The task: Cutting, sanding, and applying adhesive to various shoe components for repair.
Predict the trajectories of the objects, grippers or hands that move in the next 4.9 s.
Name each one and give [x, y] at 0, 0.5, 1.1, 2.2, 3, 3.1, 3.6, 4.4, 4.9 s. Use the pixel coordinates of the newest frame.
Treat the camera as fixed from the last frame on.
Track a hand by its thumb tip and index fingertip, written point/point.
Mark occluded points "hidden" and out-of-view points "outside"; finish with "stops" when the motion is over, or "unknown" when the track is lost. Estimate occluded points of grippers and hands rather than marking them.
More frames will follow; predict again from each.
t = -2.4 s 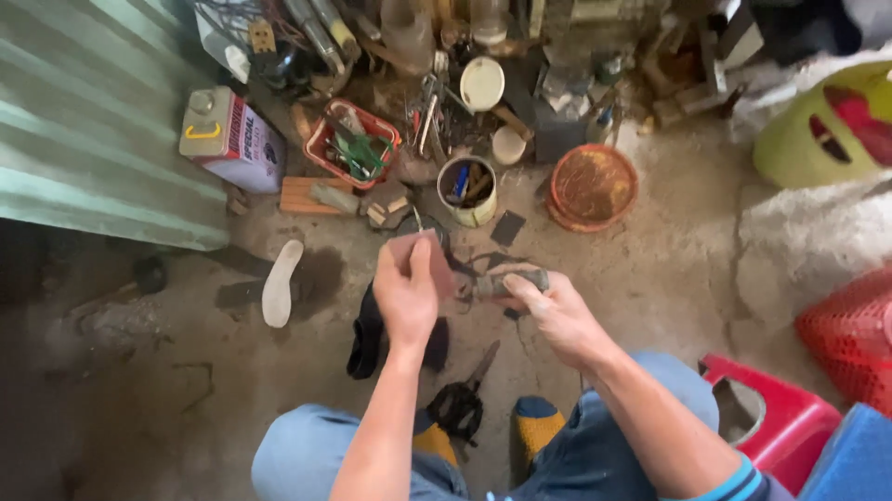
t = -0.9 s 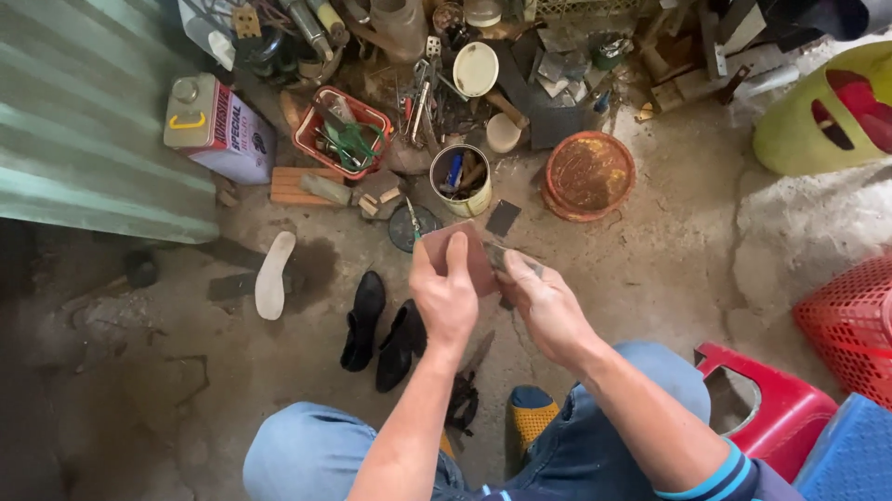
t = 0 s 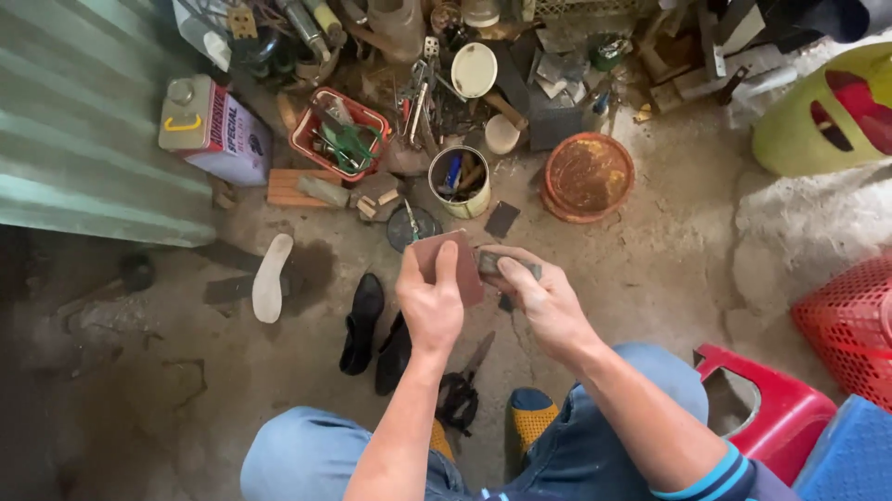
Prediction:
reddish-brown sandpaper block: [449, 269] [451, 281] [456, 286] [435, 290] [442, 291] [435, 278] [453, 274] [475, 289] [482, 287]
left hand: [447, 246]/[450, 254] [453, 262]/[449, 266] [458, 262]/[453, 262] [441, 261]/[441, 268] [452, 265]/[446, 268] [440, 252]/[438, 254] [456, 251]/[454, 254] [494, 263]/[483, 272] [504, 262]/[496, 269]
right hand: [503, 256]/[480, 247] [492, 255]/[468, 250] [489, 258]/[468, 257] [481, 261]/[455, 258] [492, 267]/[469, 257] [489, 268]/[466, 257] [498, 257]/[474, 247] [513, 248]/[481, 239] [517, 249]/[484, 233]

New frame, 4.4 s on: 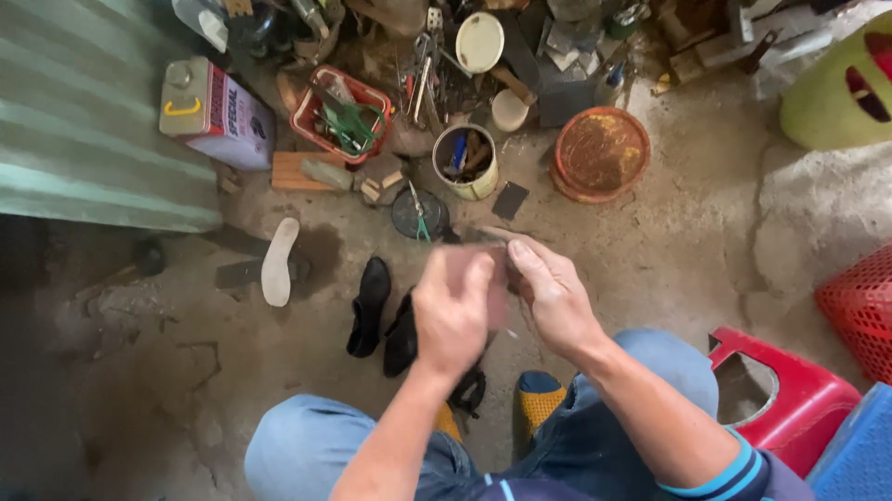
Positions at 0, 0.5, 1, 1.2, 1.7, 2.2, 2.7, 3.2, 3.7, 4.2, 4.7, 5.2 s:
reddish-brown sandpaper block: [474, 285] [481, 283] [408, 247] [454, 276] [471, 280] [418, 283] [435, 270] [449, 273] [403, 263] [427, 274] [435, 266] [523, 320]
dark gray rubber strip: [510, 260] [503, 255] [495, 250] [494, 255] [483, 263] [470, 272] [481, 263] [487, 261] [483, 256] [488, 249] [508, 244] [534, 203]
left hand: [493, 258]/[483, 267] [503, 257]/[495, 264] [401, 219]/[406, 219] [455, 243]/[453, 251] [488, 252]/[481, 259] [431, 258]/[428, 267] [436, 242]/[438, 246] [444, 243]/[443, 249] [400, 235]/[405, 239] [426, 245]/[426, 256] [435, 234]/[436, 244] [505, 311]/[487, 312]
right hand: [513, 242]/[480, 233] [517, 244]/[483, 227] [516, 246]/[486, 230] [507, 249]/[479, 234] [510, 248]/[484, 237] [485, 262]/[456, 257] [495, 249]/[460, 246] [502, 237]/[464, 239] [505, 238]/[478, 234] [484, 249]/[455, 257] [516, 228]/[514, 279] [534, 197]/[520, 187]

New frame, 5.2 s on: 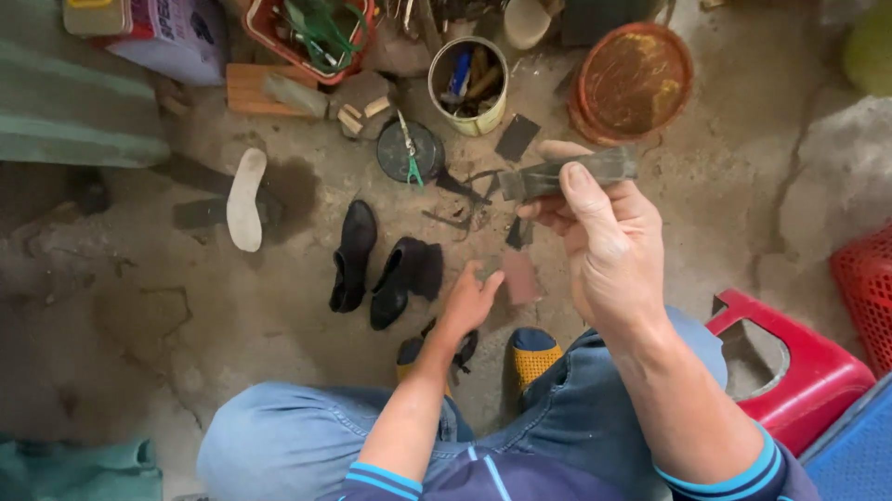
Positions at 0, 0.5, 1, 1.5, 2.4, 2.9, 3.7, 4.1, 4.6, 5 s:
dark gray rubber strip: [567, 174] [534, 135] [730, 204] [718, 284] [635, 303] [629, 297] [605, 302] [599, 306] [605, 293] [610, 282]
large black-handled scissors: [466, 342] [464, 322] [463, 328] [479, 311] [584, 320] [575, 320] [552, 331] [545, 329] [487, 289] [478, 305]
small gray rubber heel piece: hidden hidden hidden hidden hidden hidden hidden [551, 245] [570, 251] [562, 244]
left hand: [502, 271]/[480, 268] [454, 326]/[447, 321] [446, 346]/[443, 329] [464, 338]/[458, 314] [567, 356]/[552, 336] [571, 352]/[549, 322] [541, 358]/[534, 338] [525, 362]/[521, 335] [492, 317]/[481, 306] [403, 281]/[362, 252]
right hand: [569, 167]/[549, 150] [555, 163]/[529, 140] [680, 209]/[698, 201] [663, 273]/[670, 273] [610, 297]/[618, 289] [602, 297]/[611, 291] [577, 303]/[585, 300] [567, 307]/[573, 303] [565, 261]/[571, 246] [564, 253]/[563, 233]

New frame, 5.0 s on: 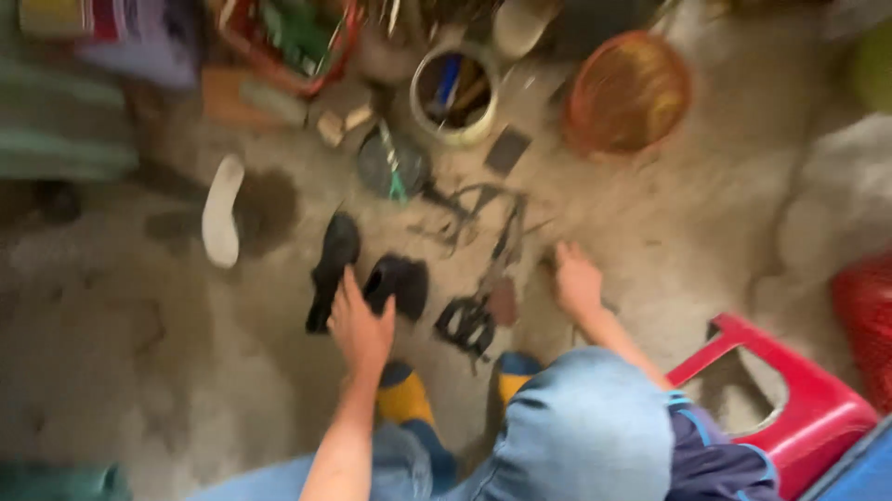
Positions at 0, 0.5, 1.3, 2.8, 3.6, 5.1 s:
small gray rubber heel piece: [556, 263] [546, 254] [626, 255] [328, 285] [326, 295] [386, 253]
black heeled ankle boot: [383, 285] [369, 285] [391, 498] outside outside [257, 490]
left hand: [390, 299]/[346, 270] [360, 286]/[339, 282] [334, 487]/outside [2, 499]/[187, 360] outside/[172, 367] [273, 471]/[171, 321]
right hand: [558, 272]/[558, 250] [537, 262]/[550, 248] [679, 322]/[612, 224] [354, 310]/[351, 321] [350, 319]/[328, 323] [405, 287]/[401, 279]

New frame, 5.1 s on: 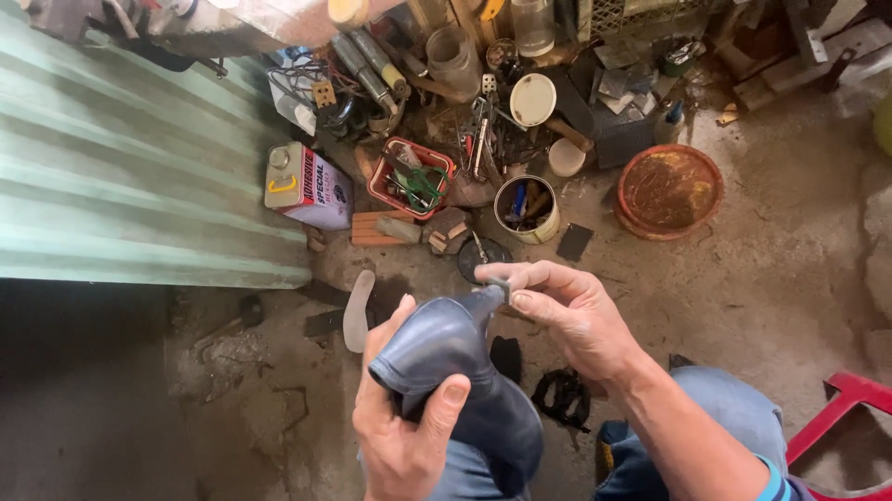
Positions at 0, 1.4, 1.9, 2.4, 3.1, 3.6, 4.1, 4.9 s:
reddish-brown sandpaper block: [592, 370] [592, 370] [592, 370] [592, 370] [592, 370] [602, 357] [621, 334] [589, 362]
small gray rubber heel piece: [499, 288] [718, 389] [737, 384] [774, 404] [772, 437] [759, 436] [702, 424] hidden
black heeled ankle boot: [457, 376] [694, 396] [695, 400] [695, 400] [695, 400] [695, 400] [795, 425] [795, 453]
left hand: [458, 380]/[407, 311] [633, 392]/[653, 360] [593, 332]/[598, 312] [574, 351]/[577, 346] [587, 391]/[588, 338] [593, 381]/[580, 350] [577, 354]/[602, 313] [589, 361]/[577, 317]
right hand: [513, 301]/[510, 299] [712, 416]/[732, 379] [728, 404]/[746, 368] [761, 419]/[781, 389] [771, 453]/[762, 416] [753, 446]/[759, 415] [697, 427]/[706, 407] [672, 430]/[684, 412]

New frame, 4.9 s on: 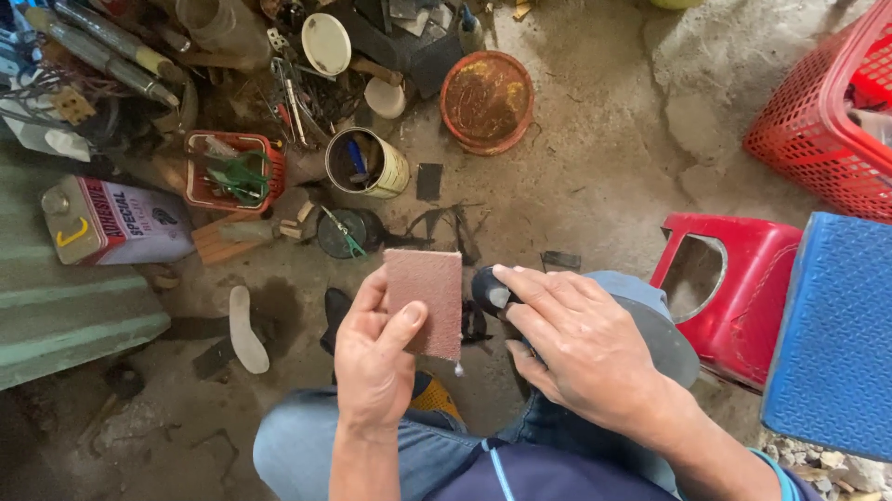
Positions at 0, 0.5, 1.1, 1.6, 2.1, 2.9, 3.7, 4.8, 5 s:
reddish-brown sandpaper block: [424, 303] [447, 306] [451, 298] [455, 313] [452, 319] [464, 299] [469, 302] [471, 322] [478, 314]
black heeled ankle boot: [578, 323] [571, 318] [563, 305] [566, 300] [572, 307] [584, 319] [586, 320] [584, 298] [581, 298]
left hand: [417, 305]/[404, 264] [447, 286]/[444, 285] [449, 278]/[453, 278] [454, 293]/[458, 288] [452, 303]/[443, 297] [461, 281]/[464, 276] [466, 284]/[469, 284] [470, 306]/[467, 297] [477, 297]/[474, 291]
right hand: [509, 337]/[515, 317] [504, 329]/[494, 317] [506, 327]/[498, 307] [506, 327]/[505, 313] [518, 334]/[509, 315] [528, 341]/[514, 321] [538, 342]/[523, 322] [533, 323]/[521, 310] [526, 323]/[514, 313]

